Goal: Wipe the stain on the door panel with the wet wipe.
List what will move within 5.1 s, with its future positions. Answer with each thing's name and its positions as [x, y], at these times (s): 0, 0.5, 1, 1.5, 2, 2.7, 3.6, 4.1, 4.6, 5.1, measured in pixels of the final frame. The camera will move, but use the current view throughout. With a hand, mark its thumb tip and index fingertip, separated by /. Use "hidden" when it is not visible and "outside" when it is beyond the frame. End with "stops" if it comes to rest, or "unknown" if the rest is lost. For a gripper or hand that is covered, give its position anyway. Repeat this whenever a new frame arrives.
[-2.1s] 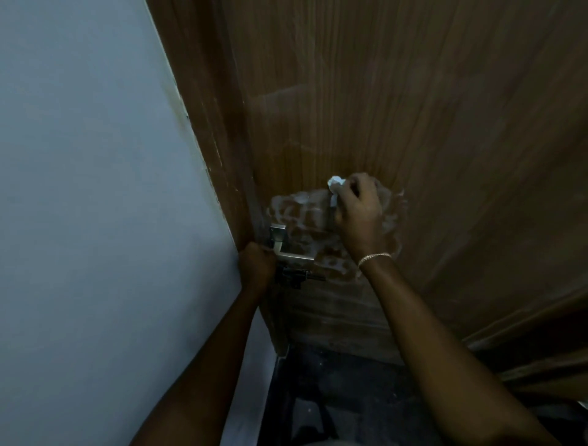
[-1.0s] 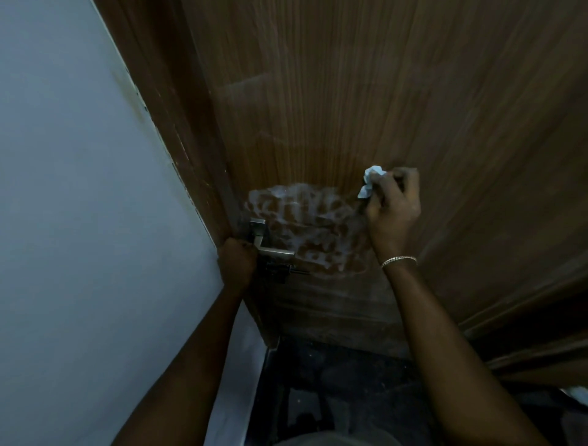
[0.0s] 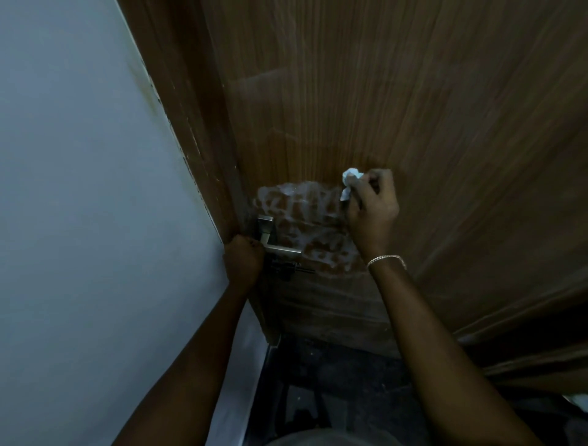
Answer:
crumpled white wet wipe: [351, 179] [342, 194] [311, 192] [303, 185] [278, 193] [264, 197] [256, 201] [266, 211] [297, 205] [301, 212]
right hand: [355, 179]/[350, 173] [345, 195]/[342, 189] [315, 195]/[313, 189] [305, 189]/[304, 183] [282, 201]/[281, 193] [267, 209]/[267, 199] [260, 216]/[259, 205] [272, 222]/[270, 211] [299, 216]/[297, 203] [306, 222]/[303, 210]

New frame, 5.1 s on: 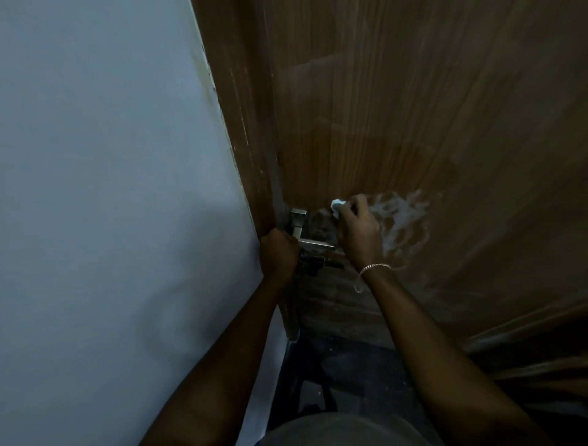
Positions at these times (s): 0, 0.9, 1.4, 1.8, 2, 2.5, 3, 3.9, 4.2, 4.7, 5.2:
crumpled white wet wipe: [338, 206] [397, 194] [427, 210] [420, 211] [417, 229] [400, 211] [384, 233] [354, 213] [346, 217] [332, 222] [327, 224]
right hand: [343, 216]/[340, 203] [402, 197]/[397, 193] [437, 214]/[429, 211] [427, 212]/[421, 210] [422, 234]/[417, 226] [401, 214]/[397, 209] [388, 237]/[385, 230] [352, 224]/[354, 224] unknown

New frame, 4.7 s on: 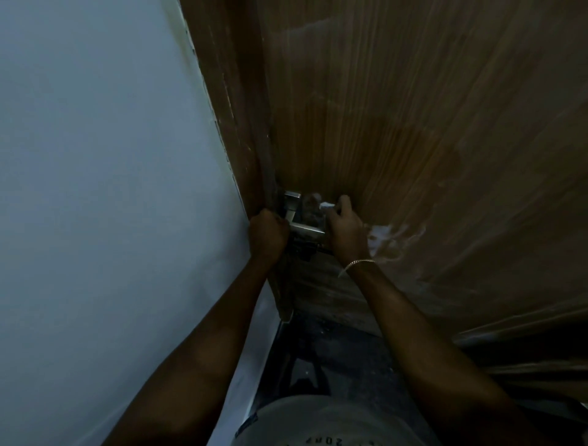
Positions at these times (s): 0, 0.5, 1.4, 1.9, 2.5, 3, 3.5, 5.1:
crumpled white wet wipe: [326, 207] [321, 209] [312, 202] [313, 206] [333, 212] [352, 225] [391, 225] [370, 236]
right hand: [329, 218]/[327, 212] [324, 222]/[322, 212] [317, 213]/[316, 205] [319, 211]/[318, 207] [340, 219]/[338, 212] [360, 236]/[355, 227] [399, 238]/[392, 225] [377, 241]/[373, 238]

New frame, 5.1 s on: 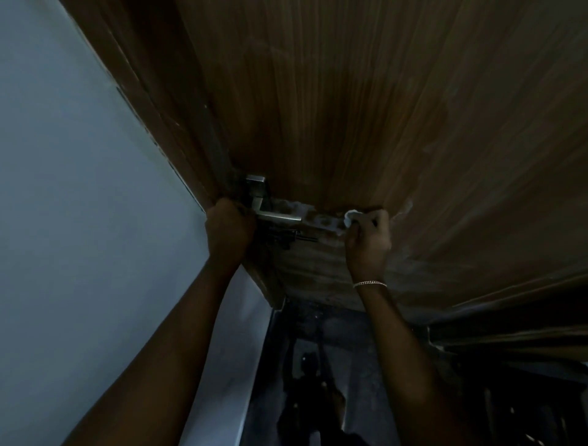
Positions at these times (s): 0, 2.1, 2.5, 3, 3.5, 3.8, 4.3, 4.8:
crumpled white wet wipe: [351, 217] [277, 199] [280, 207] [307, 215] [278, 224] [280, 224] [283, 225] [287, 225]
right hand: [359, 222]/[354, 219] [277, 215]/[278, 200] [282, 219]/[285, 208] [307, 223]/[304, 216] [282, 229]/[279, 228] [268, 228]/[269, 226] [264, 233]/[263, 226] [290, 227]/[286, 226]

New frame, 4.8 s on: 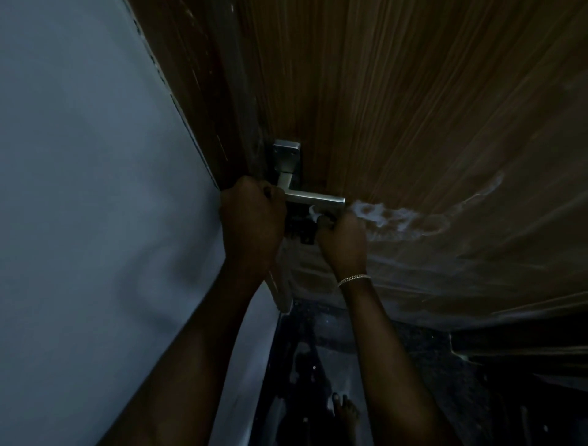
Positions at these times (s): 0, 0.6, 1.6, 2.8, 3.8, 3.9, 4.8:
crumpled white wet wipe: [317, 212] [293, 216] [335, 216] [392, 205] [442, 226] [470, 210] [445, 213]
right hand: [322, 215]/[316, 214] [296, 219]/[295, 219] [345, 219]/[336, 215] [401, 209]/[392, 204] [446, 231]/[441, 228] [474, 213]/[470, 212] [447, 222]/[441, 216]

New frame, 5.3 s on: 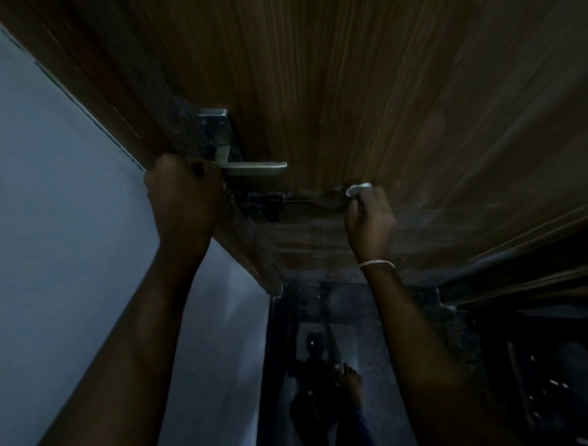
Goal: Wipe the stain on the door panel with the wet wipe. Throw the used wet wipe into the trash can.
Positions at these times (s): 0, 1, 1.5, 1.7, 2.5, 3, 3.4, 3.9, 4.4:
crumpled white wet wipe: [358, 189] [323, 182] [305, 182] [298, 182] [268, 182] [283, 204] [256, 297] outside hidden
left hand: [208, 161]/[213, 177] [205, 157]/[211, 168] [206, 160]/[211, 169] [206, 160]/[211, 170] [205, 159]/[213, 172] [204, 175]/[216, 184] [247, 285]/[241, 255] outside unknown
right hand: [358, 199]/[351, 194] [325, 193]/[317, 189] [262, 198]/[261, 190] [228, 199]/[231, 193] [268, 186]/[268, 182] [288, 209]/[295, 207] [279, 281]/[278, 277] outside unknown

